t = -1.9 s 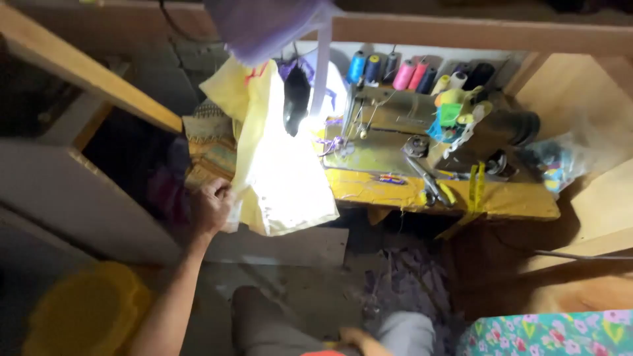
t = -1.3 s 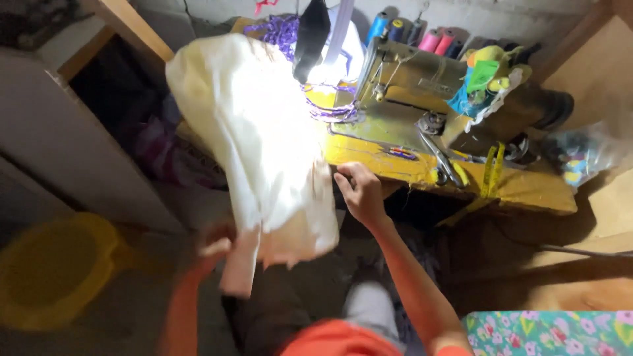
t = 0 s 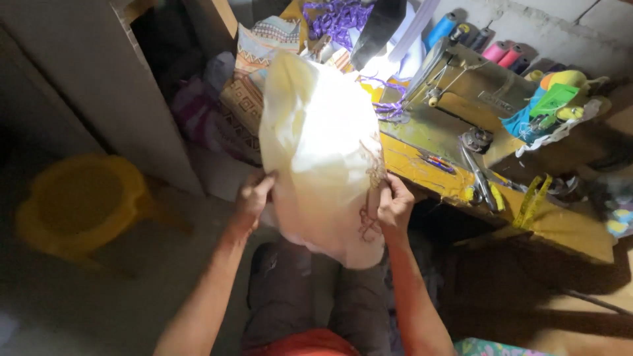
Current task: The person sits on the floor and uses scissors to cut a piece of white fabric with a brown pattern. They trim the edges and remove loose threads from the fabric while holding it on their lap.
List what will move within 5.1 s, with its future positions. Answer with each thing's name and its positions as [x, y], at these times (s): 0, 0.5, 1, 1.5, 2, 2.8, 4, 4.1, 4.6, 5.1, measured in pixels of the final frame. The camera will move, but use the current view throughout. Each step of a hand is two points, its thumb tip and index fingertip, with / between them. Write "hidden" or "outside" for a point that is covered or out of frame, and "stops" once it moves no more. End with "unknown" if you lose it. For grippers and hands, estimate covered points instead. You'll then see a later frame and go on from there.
white fabric with brown embroidery: [321, 163] [323, 173] [326, 172] [329, 183] [337, 176] [371, 181] [340, 250] [340, 256] [331, 257] [317, 260]
left hand: [278, 173]/[279, 177] [277, 115]/[253, 101] [303, 88]/[298, 72] [321, 103]/[322, 80] [293, 164]/[291, 138] [336, 181]/[351, 150] [298, 255]/[304, 255] [297, 275]/[302, 265] [313, 287]/[306, 289] [320, 290]/[323, 297]
right hand: [383, 183]/[377, 175] [383, 207]/[376, 198] [385, 195]/[394, 184] [323, 110]/[331, 91] [328, 133]/[328, 121] [456, 83]/[443, 88] [420, 295]/[415, 287] [410, 304]/[404, 296] [386, 316]/[381, 312] [401, 269]/[401, 268]

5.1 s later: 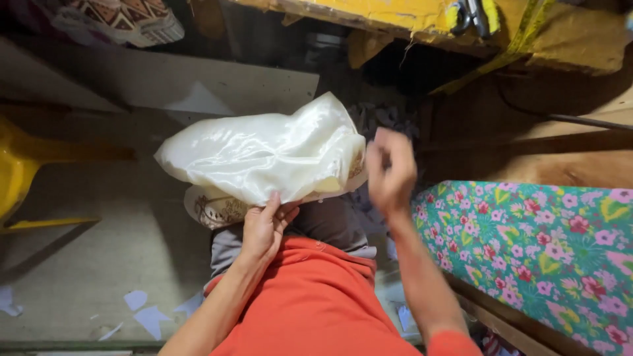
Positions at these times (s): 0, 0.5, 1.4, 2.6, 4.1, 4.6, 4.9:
white fabric with brown embroidery: [265, 158] [272, 159] [305, 177] [288, 170] [267, 184] [269, 179] [271, 177]
left hand: [278, 190]/[284, 195] [238, 165]/[236, 162] [323, 210]/[325, 206] [320, 170]/[319, 156] [251, 243]/[248, 239] [292, 173]/[300, 192] [277, 161]/[286, 179]
right hand: [363, 148]/[364, 146] [353, 132]/[359, 125] [395, 199]/[401, 188] [333, 214]/[346, 200] [319, 204]/[315, 206] [315, 207]/[313, 205] [315, 207]/[306, 187]

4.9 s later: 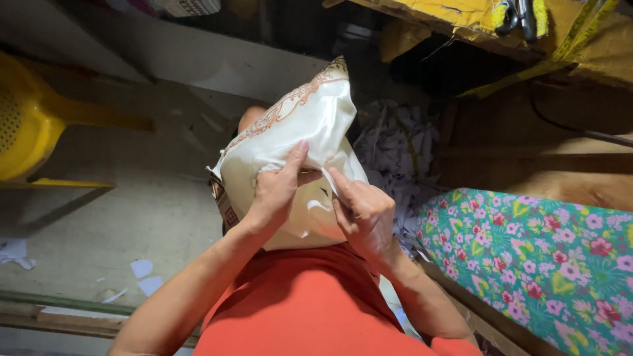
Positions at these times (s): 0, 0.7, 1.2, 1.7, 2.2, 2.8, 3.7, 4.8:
white fabric with brown embroidery: [295, 158] [294, 154] [294, 152] [295, 152] [302, 153] [321, 115] [274, 133] [268, 132]
left hand: [304, 142]/[308, 163] [320, 156]/[316, 164] [308, 163]/[310, 166] [303, 163]/[310, 163] [323, 159]/[311, 154] [310, 118]/[288, 101] [275, 132]/[258, 132] [279, 144]/[270, 141]
right hand: [336, 193]/[330, 172] [334, 175]/[330, 170] [333, 175]/[329, 160] [334, 185]/[325, 168] [318, 194]/[315, 172] outside/[474, 1] [368, 17]/[364, 28] [294, 143]/[297, 152]

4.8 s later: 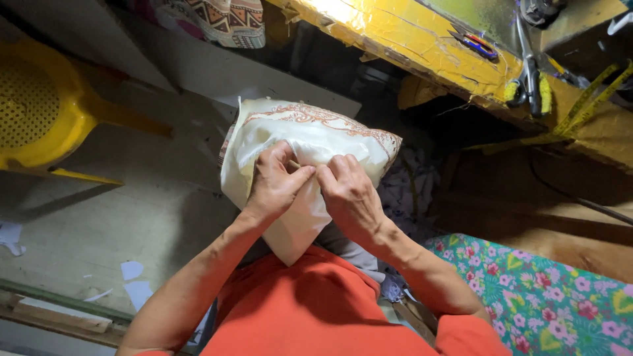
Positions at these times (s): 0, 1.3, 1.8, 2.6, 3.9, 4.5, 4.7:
white fabric with brown embroidery: [302, 158] [300, 176] [306, 164] [322, 192] [333, 183] [339, 168] [342, 170]
left hand: [308, 169]/[300, 166] [309, 216]/[301, 193] [279, 111]/[265, 117] [314, 214]/[315, 215] [317, 138]/[315, 149] [302, 116]/[313, 126] [299, 120]/[311, 129]
right hand: [325, 172]/[327, 180] [350, 158]/[362, 144] [377, 162]/[385, 160] [381, 262]/[387, 246] [394, 202]/[407, 193] [324, 231]/[330, 204] [316, 209]/[323, 196]

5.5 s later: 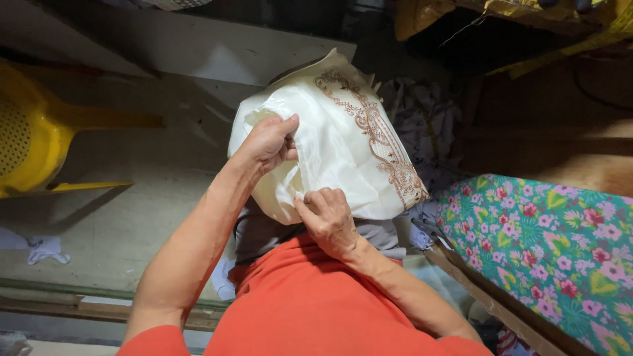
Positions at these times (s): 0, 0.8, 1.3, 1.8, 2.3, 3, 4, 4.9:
white fabric with brown embroidery: [326, 143] [327, 152] [324, 144] [318, 132] [318, 137] [327, 136] [339, 139] [337, 136]
yellow-handled scissors: outside outside outside outside [594, 5] [361, 247] [328, 247] [325, 239]
left hand: [298, 117]/[295, 130] [308, 159]/[288, 167] [309, 157]/[301, 166] [310, 159]/[303, 161] [311, 167]/[298, 171] [312, 165]/[311, 169] [310, 162]/[299, 165] [314, 165]/[309, 165]
right hand: [303, 204]/[293, 201] [300, 209]/[305, 213] [488, 18]/[487, 39] unknown

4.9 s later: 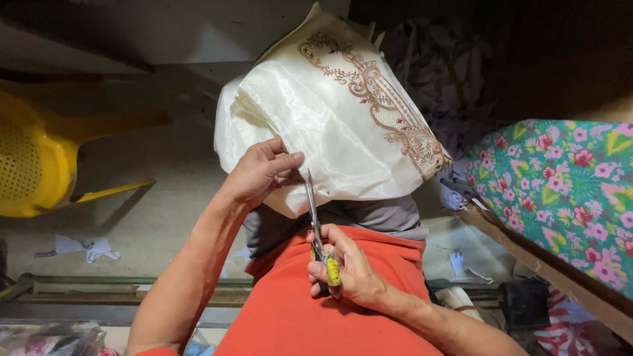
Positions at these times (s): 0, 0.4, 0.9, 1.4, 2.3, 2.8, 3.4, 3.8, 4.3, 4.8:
yellow-handled scissors: [319, 242] [321, 245] [320, 244] [321, 244] [324, 241] [324, 236] [323, 226] [323, 219] stops
left hand: [303, 156]/[298, 156] [303, 156]/[290, 162] [306, 157]/[291, 164] [305, 157]/[291, 159] [303, 152]/[292, 159] [301, 154]/[286, 163] [300, 152]/[286, 164] [299, 152]/[285, 162] [298, 152]/[283, 164] [298, 154]/[287, 160]
right hand: [309, 265]/[309, 245] [313, 264]/[313, 248] [311, 264]/[311, 243] [310, 265]/[313, 242] [314, 262]/[317, 241] [313, 260]/[317, 239] [315, 253]/[316, 229] [316, 246]/[317, 220] [320, 242]/[318, 217] [320, 242]/[319, 218]

